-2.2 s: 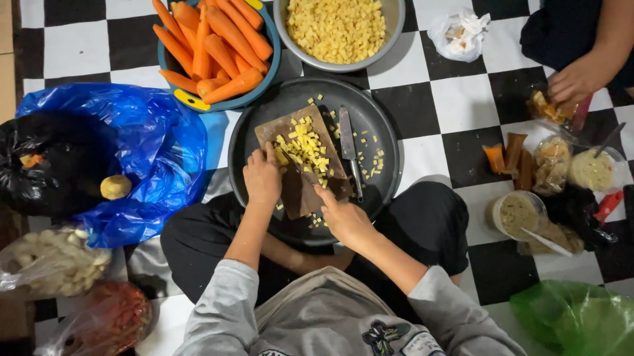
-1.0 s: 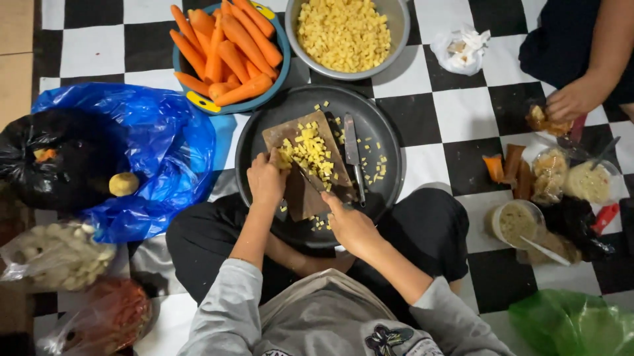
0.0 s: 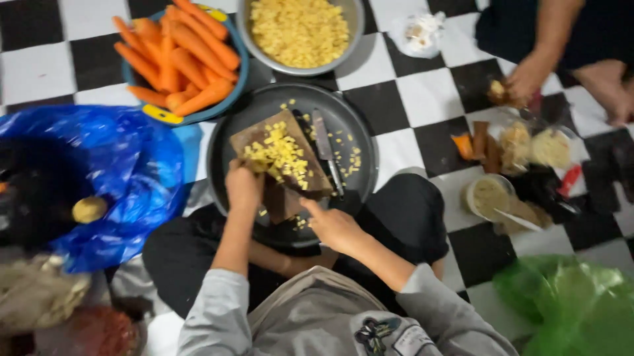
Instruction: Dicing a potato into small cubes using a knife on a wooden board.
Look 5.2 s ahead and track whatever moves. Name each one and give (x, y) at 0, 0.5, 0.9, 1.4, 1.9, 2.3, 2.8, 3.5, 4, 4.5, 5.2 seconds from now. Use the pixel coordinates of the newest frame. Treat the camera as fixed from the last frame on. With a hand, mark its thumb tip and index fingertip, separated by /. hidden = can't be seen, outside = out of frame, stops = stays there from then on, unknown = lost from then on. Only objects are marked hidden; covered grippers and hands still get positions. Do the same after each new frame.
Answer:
dark-bladed chopping knife: (287, 188) (279, 183) (274, 182) (282, 187) (273, 184) (287, 193) (282, 190) (274, 185) (274, 187) (282, 199) (313, 201)
left hand: (262, 171)/(251, 165) (263, 178)/(254, 163) (261, 177)/(255, 167) (263, 178)/(253, 167) (252, 175)/(251, 173) (244, 168)/(244, 169) (251, 168)/(250, 166) (250, 171)/(249, 170) (248, 171)/(247, 172) (246, 148)/(245, 147) (252, 186)/(253, 166)
right hand: (315, 220)/(304, 204) (301, 215)/(292, 196) (296, 212)/(287, 191) (305, 220)/(296, 201) (295, 213)/(286, 194) (312, 227)/(301, 208) (302, 219)/(295, 200) (295, 217)/(287, 197) (297, 220)/(287, 200) (303, 228)/(292, 209) (340, 245)/(338, 213)

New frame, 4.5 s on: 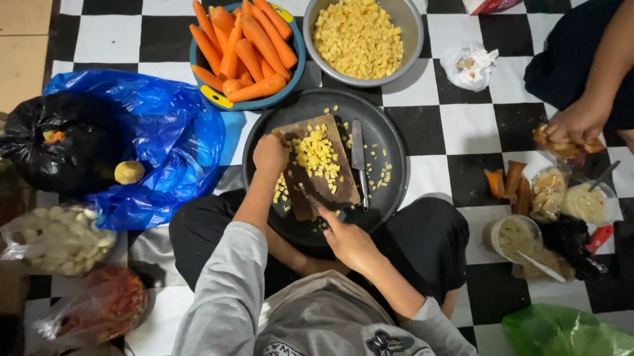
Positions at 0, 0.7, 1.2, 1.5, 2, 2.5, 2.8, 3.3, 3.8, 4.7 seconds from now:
wooden cutting board: (315, 166) (315, 166) (317, 165) (307, 155) (331, 26) (335, 11) (341, 8) outside outside (316, 14)
dark-bladed chopping knife: (314, 202) (342, 209) (364, 189) (375, 143) (362, 38) (382, 28) (378, 12) (397, 22) (386, 25) (406, 29)
pile of diced potato: (315, 153) (311, 156) (316, 151) (313, 134) (357, 3) (361, 22) (364, 24) (358, 17) hidden hidden
left hand: (284, 147)/(283, 146) (285, 184)/(290, 165) (296, 193)/(296, 189) (267, 175)/(269, 183) outside/(297, 13) outside outside outside outside outside/(271, 13)
right hand: (330, 233)/(322, 213) (362, 258)/(365, 225) (360, 224)/(368, 208) (386, 182)/(384, 163) (381, 66)/(378, 55) (396, 45)/(394, 40) (389, 32)/(387, 23) (406, 40)/(403, 34) (406, 56)/(402, 45) (411, 49)/(413, 43)

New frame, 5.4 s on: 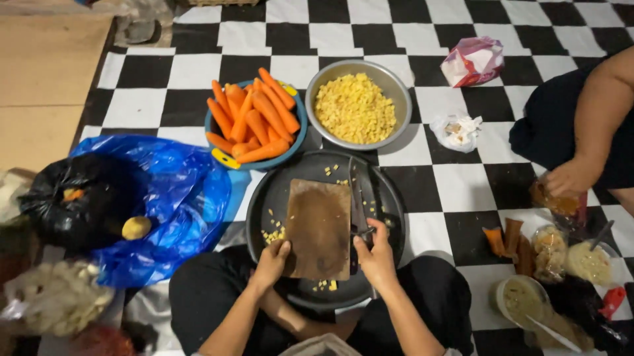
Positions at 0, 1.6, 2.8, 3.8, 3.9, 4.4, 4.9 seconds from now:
wooden cutting board: (318, 229) (308, 237) stops
dark-bladed chopping knife: (359, 210) (322, 231) (325, 252) (338, 250) (337, 243) (320, 256) (321, 258)
peeled potato: (136, 228) (136, 228) hidden (298, 238) stops
left hand: (285, 247)/(287, 248) (97, 340)/(146, 293) (141, 231)/(138, 231) (308, 252)/(298, 222) (306, 252)/(297, 222) (306, 247)/(295, 230) (303, 244)/(296, 230)
right hand: (358, 243)/(368, 222) (332, 264)/(337, 247) (327, 287)/(336, 275) (335, 266)/(343, 255) (337, 263)/(343, 252) (327, 293)/(339, 288) (328, 291)/(339, 293)

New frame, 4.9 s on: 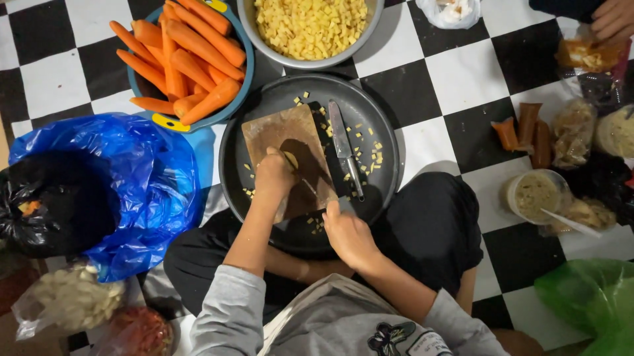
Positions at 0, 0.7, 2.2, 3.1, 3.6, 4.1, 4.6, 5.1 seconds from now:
peeled potato: (288, 160) (286, 160) (286, 164) (283, 165) (281, 164) (282, 163) (283, 174) (276, 166)
left hand: (290, 174)/(277, 162) (296, 179)/(279, 159) (300, 185)/(272, 153) (278, 167)/(274, 155) (284, 167)/(281, 165) (279, 166)/(280, 164) (279, 176)/(282, 159) (275, 165)/(276, 173)
right hand: (324, 218)/(337, 216) (324, 213)/(334, 209) (327, 222)/(336, 215) (323, 225)/(332, 224) (319, 221)/(327, 218) (309, 202)/(316, 201) (323, 218)/(331, 207) (315, 213)/(323, 208)

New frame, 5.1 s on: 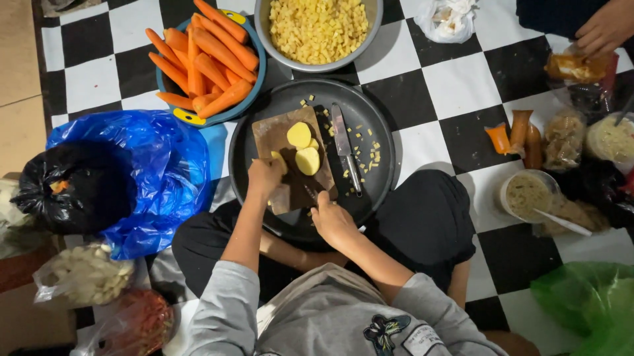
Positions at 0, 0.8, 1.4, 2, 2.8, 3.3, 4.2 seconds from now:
dark-bladed chopping knife: (308, 189) (303, 191) (302, 183) (311, 200) (347, 184) (317, 192) (313, 181)
peeled potato: (278, 162) (278, 162) (277, 161) (294, 157) (299, 161) (285, 166) (285, 162)
left hand: (277, 161)/(279, 169) (274, 157)/(283, 167) (273, 156)/(278, 161) (293, 148)/(279, 162) (295, 164)/(288, 160) (285, 169)/(277, 166) (293, 174)/(273, 151)
right hand: (314, 208)/(323, 203) (313, 217)/(321, 211) (309, 201)/(318, 198) (320, 222)/(323, 208) (343, 215)/(349, 212) (331, 226)/(338, 222) (325, 214)/(333, 208)

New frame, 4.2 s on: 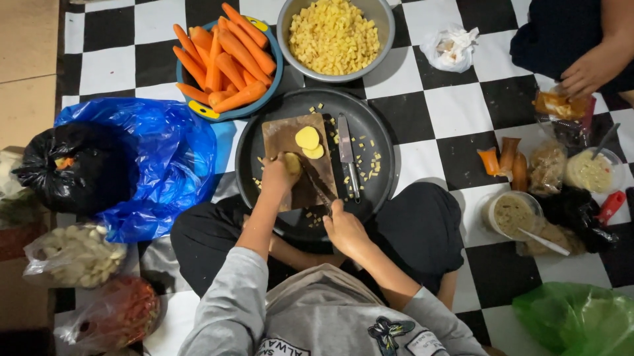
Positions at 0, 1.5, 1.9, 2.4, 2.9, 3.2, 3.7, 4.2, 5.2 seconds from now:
dark-bladed chopping knife: (319, 184) (318, 187) (317, 184) (319, 192) (318, 190) (314, 187) (317, 191) (312, 191) (307, 190)
right hand: (328, 217)/(335, 212) (324, 213)/(333, 210) (323, 206)/(331, 200) (327, 214)/(334, 214) (323, 214)/(330, 214) (319, 206)/(325, 203) (323, 216)/(332, 211) (317, 213)/(324, 212) (317, 216)/(326, 209)

